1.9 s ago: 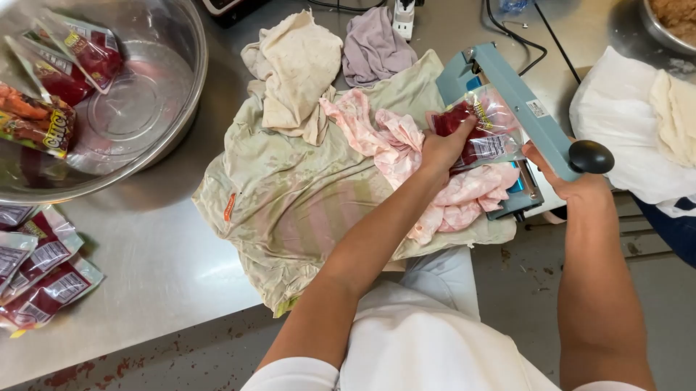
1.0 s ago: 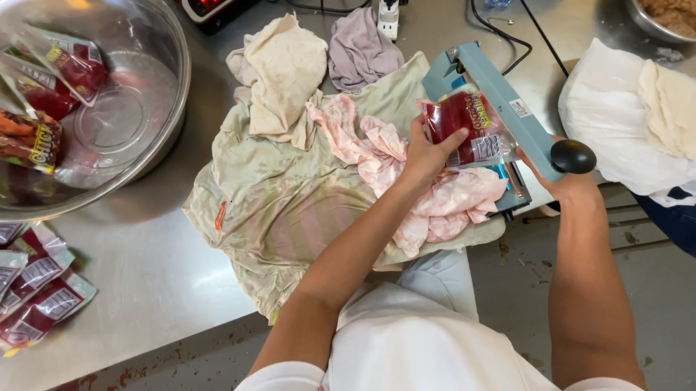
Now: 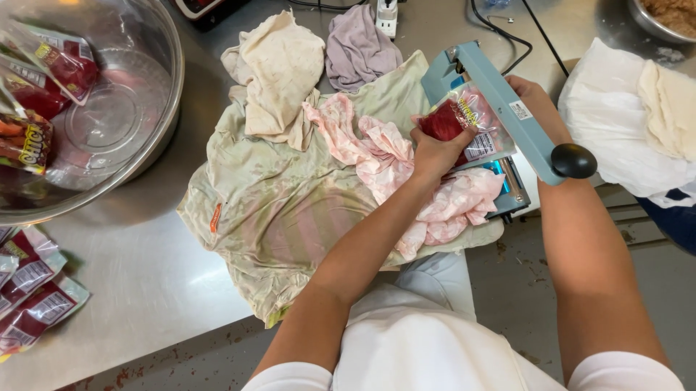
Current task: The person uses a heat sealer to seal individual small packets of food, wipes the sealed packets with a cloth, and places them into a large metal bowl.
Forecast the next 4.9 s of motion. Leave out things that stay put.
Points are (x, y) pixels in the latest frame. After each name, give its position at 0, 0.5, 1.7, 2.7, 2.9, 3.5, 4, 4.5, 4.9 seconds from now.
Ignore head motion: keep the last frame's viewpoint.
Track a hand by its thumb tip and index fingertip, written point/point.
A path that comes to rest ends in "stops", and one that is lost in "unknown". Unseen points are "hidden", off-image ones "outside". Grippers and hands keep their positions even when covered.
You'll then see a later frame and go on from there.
blue heat sealer with lever arm: (508, 111) (508, 111) (508, 111) (508, 111) (508, 111) (508, 111) (495, 119) stops
left hand: (473, 127)/(426, 129) (472, 119)/(424, 130) (472, 120)/(425, 129) (472, 121)/(423, 126) (471, 122)/(423, 125) (463, 121)/(431, 123) (460, 123)/(430, 123) (455, 126)/(432, 122) (453, 125)/(432, 122)
right hand: (493, 103)/(489, 102) (498, 111)/(493, 108) (484, 96)/(484, 106) (512, 128)/(524, 133) (505, 135)/(520, 135) (564, 109)/(551, 117) (534, 168)/(536, 135) (530, 168)/(533, 143) (529, 168)/(531, 145)

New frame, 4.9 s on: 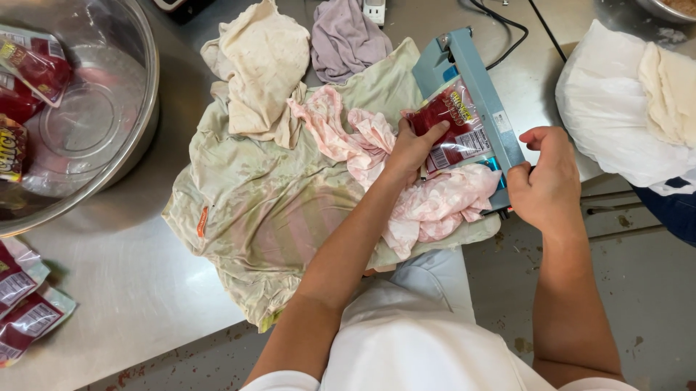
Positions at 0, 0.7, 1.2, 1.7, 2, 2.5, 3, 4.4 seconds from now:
red food packet: (449, 126) (452, 129) (449, 129) (449, 125) (447, 125) (307, 212) (308, 208) (301, 208)
pink patterned cloth: (385, 169) (385, 169) (385, 169) (385, 169) (385, 169) (385, 169) (402, 187) (417, 176)
left hand: (446, 120)/(424, 115) (448, 132)/(426, 118) (436, 125)/(423, 114) (437, 131)/(430, 116) (443, 128)/(432, 114) (290, 196)/(259, 157) (298, 231)/(303, 208) (259, 242)/(256, 248)
right hand: (526, 165)/(527, 140) (543, 160)/(540, 126) (532, 166)/(530, 146) (532, 166)/(529, 147) (537, 159)/(528, 143) (416, 172)/(409, 150) (339, 157)/(327, 140) (352, 209)/(339, 193)

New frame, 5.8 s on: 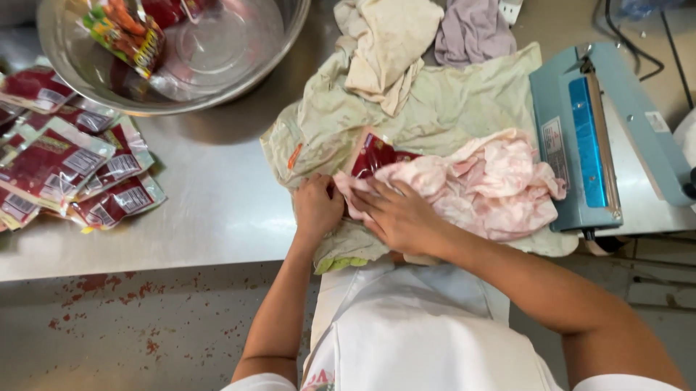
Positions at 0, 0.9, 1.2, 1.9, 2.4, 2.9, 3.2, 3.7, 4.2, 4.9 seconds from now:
red food packet: (376, 157) (383, 178) (384, 178) (385, 173) (380, 174) (381, 172) (383, 173) (379, 175) (378, 178) (218, 221)
pink patterned cloth: (473, 187) (515, 175) (529, 185) (531, 190) (525, 191) (524, 186) (526, 182) (525, 185) (526, 187) (532, 193)
left hand: (337, 192)/(334, 198) (340, 192)/(334, 199) (341, 190)/(336, 189) (404, 210)/(396, 208) (400, 198)/(395, 206) (405, 226)/(395, 217) (395, 228)/(393, 235) (394, 228)/(393, 234) (393, 230)/(393, 231) (156, 185)/(161, 175)
right hand: (364, 221)/(361, 206) (426, 181)/(423, 161) (448, 221)/(440, 202) (451, 204)/(457, 168) (432, 208)/(421, 186) (426, 208)/(415, 201) (429, 211)/(421, 209) (425, 189)/(423, 181) (426, 192)/(421, 184) (455, 197)/(445, 183)

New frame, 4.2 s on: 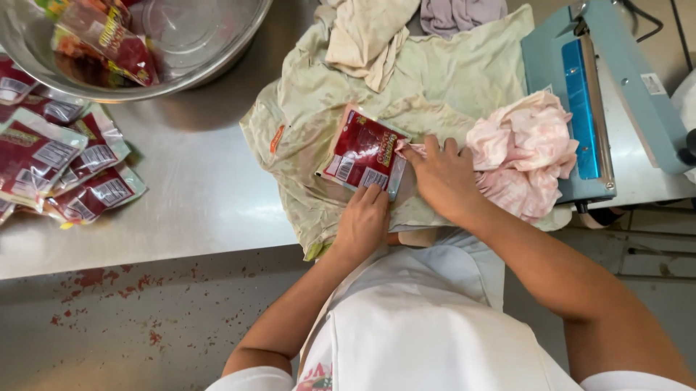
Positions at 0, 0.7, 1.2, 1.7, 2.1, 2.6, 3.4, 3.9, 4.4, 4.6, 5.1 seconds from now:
red food packet: (364, 152) (192, 204) outside hidden hidden hidden hidden hidden hidden hidden hidden
red food packet: (110, 39) (110, 39) (110, 39) (116, 32) (215, 35) (375, 143) (376, 149) (378, 155) (385, 150) (381, 155) (382, 158)
left hand: (382, 206)/(382, 207) (119, 167)/(123, 157) outside (90, 7)/(86, 17) (160, 13)/(185, 5) (373, 158)/(379, 157) (340, 141)/(341, 139) (328, 144)/(335, 145) (340, 141)/(353, 145) (331, 140)/(345, 145) (329, 148)/(342, 156)
right hand: (414, 165)/(409, 156) (446, 169)/(435, 155) (444, 167)/(434, 150) (451, 156)/(444, 131) (409, 118)/(396, 100) (382, 159)/(382, 142) (414, 142)/(421, 149) (422, 147)/(423, 147) (420, 146)/(417, 157) stops

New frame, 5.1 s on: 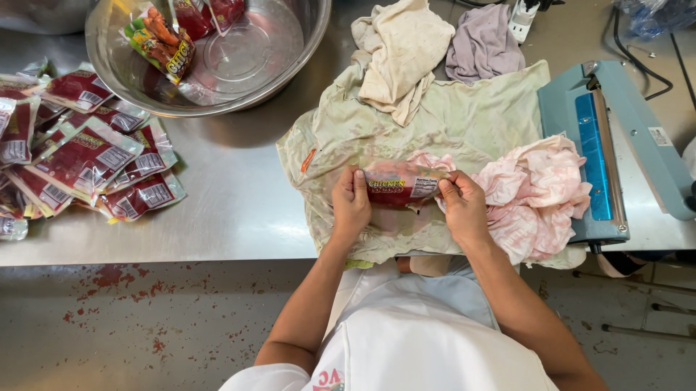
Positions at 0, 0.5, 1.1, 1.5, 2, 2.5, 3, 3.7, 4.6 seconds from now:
red food packet: (402, 185) (398, 182) (398, 179) (393, 176) (370, 193) (380, 189) (393, 183) (389, 183) (386, 190)
pink patterned cloth: (531, 197) (531, 197) (535, 194) (477, 170) (444, 188) (453, 195) (457, 206) (457, 186) (458, 205)
left hand: (355, 172)/(366, 181) (355, 171)/(365, 170) (353, 172)/(361, 176) (359, 165)/(359, 168) (360, 182)/(358, 181) (366, 178)/(368, 186) (376, 178)/(374, 179) (378, 175)/(376, 174) (374, 181)/(371, 183)
right hand: (441, 178)/(437, 184) (436, 172)/(434, 179) (439, 200)/(444, 169) (437, 182)/(452, 138) (366, 198)/(368, 170) (388, 197)/(401, 177) (437, 192)/(446, 178) (414, 187)/(443, 143) (429, 184)/(427, 176)

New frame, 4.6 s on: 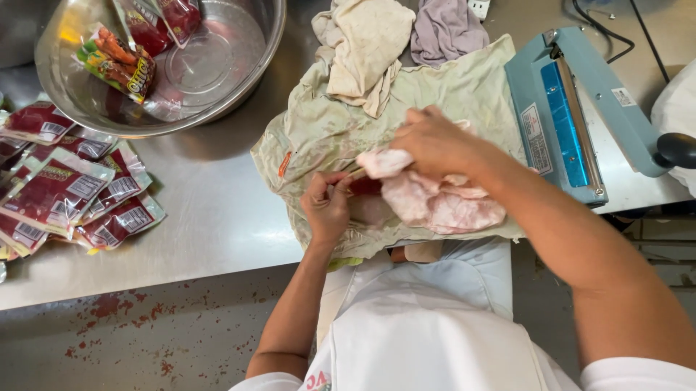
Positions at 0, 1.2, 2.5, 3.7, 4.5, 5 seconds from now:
red food packet: (364, 185) (530, 217) (536, 122) (528, 123) (528, 121) (534, 114)
pink patterned cloth: (435, 190) (433, 118) stops
blue heat sealer with lever arm: (594, 108) (594, 108) (583, 105) (577, 110) stops
left hand: (351, 177)/(348, 179) (486, 226)/(503, 196) (519, 129)/(512, 115) (515, 132)/(510, 116) (516, 127)/(505, 109) (529, 124)/(505, 93)
right hand: (407, 173)/(404, 165) (574, 215)/(575, 231) (627, 152)/(628, 128) (612, 165)/(608, 151) stops

